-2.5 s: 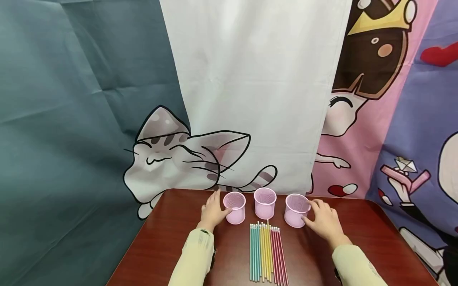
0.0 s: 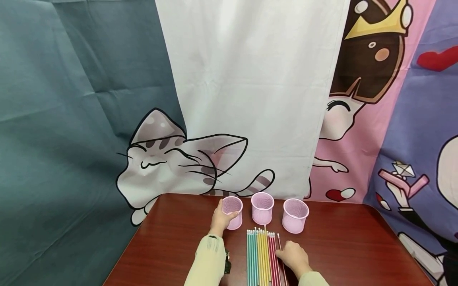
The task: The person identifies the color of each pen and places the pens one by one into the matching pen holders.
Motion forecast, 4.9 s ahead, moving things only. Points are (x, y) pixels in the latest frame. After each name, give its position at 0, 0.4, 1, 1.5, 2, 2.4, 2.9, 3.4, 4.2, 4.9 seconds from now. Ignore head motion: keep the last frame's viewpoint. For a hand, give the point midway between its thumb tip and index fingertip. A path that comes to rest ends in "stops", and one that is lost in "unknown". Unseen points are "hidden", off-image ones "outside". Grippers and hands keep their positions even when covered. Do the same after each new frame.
red pencil: (283, 262) (284, 262) (289, 259) (292, 250) (292, 240) (294, 233) (295, 226) (297, 220) (302, 209) (306, 199)
right hand: (282, 257) (283, 257) (286, 251) (287, 240) (288, 231) (291, 225) (294, 218) (297, 211) (304, 201) (310, 195)

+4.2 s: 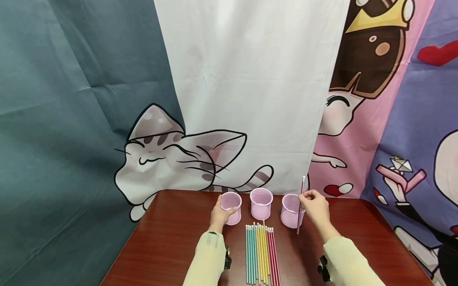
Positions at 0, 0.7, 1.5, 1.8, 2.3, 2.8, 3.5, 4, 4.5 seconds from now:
red pencil: (301, 205) (305, 194) (307, 190) (306, 197) (304, 205) stops
right hand: (303, 197) (309, 190) (312, 187) (312, 193) (311, 201) (310, 205) (310, 211) (309, 213) (306, 217)

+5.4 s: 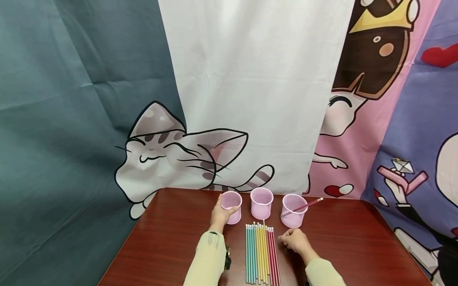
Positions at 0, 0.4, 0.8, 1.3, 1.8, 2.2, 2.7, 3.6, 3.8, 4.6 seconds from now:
red pencil: (276, 257) (276, 257) (276, 256) (277, 256) (279, 256) (280, 257) (282, 255) (281, 243) (283, 240) (289, 228)
right hand: (282, 242) (278, 247) (278, 246) (277, 248) (278, 248) (278, 249) (280, 246) (280, 233) (282, 230) (288, 219)

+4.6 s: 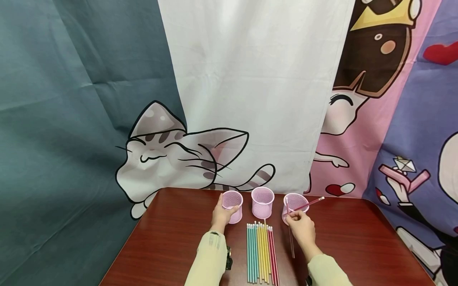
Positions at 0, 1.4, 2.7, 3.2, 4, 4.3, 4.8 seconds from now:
red pencil: (290, 227) (295, 209) (304, 188) (306, 191) (305, 206) stops
right hand: (289, 218) (295, 198) (306, 180) (310, 184) (312, 204) (314, 208) (312, 208)

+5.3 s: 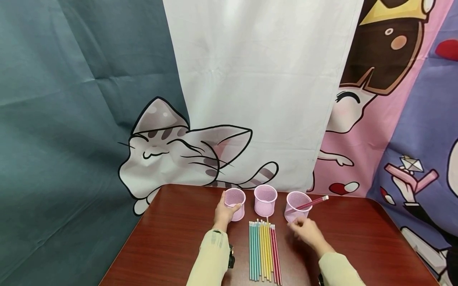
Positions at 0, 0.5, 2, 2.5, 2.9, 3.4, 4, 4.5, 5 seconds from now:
red pencil: (278, 254) (278, 254) (283, 257) (287, 254) (289, 248) (290, 238) (293, 230) (297, 219) (299, 206)
right hand: (293, 227) (280, 243) (280, 247) (284, 243) (285, 237) (288, 228) (290, 220) (296, 207) (302, 195)

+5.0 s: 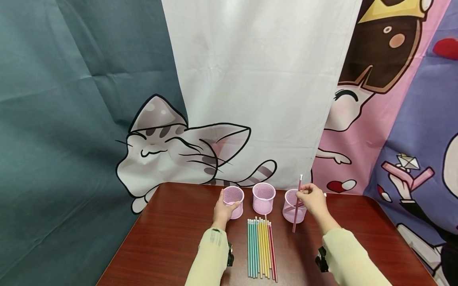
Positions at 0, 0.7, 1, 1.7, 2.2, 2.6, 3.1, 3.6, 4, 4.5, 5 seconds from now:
red pencil: (298, 203) (304, 189) (306, 185) (309, 191) (305, 203) stops
right hand: (300, 193) (310, 177) (314, 174) (319, 184) (317, 194) (320, 200) (320, 203) (303, 214) (285, 232) (275, 239) (275, 239)

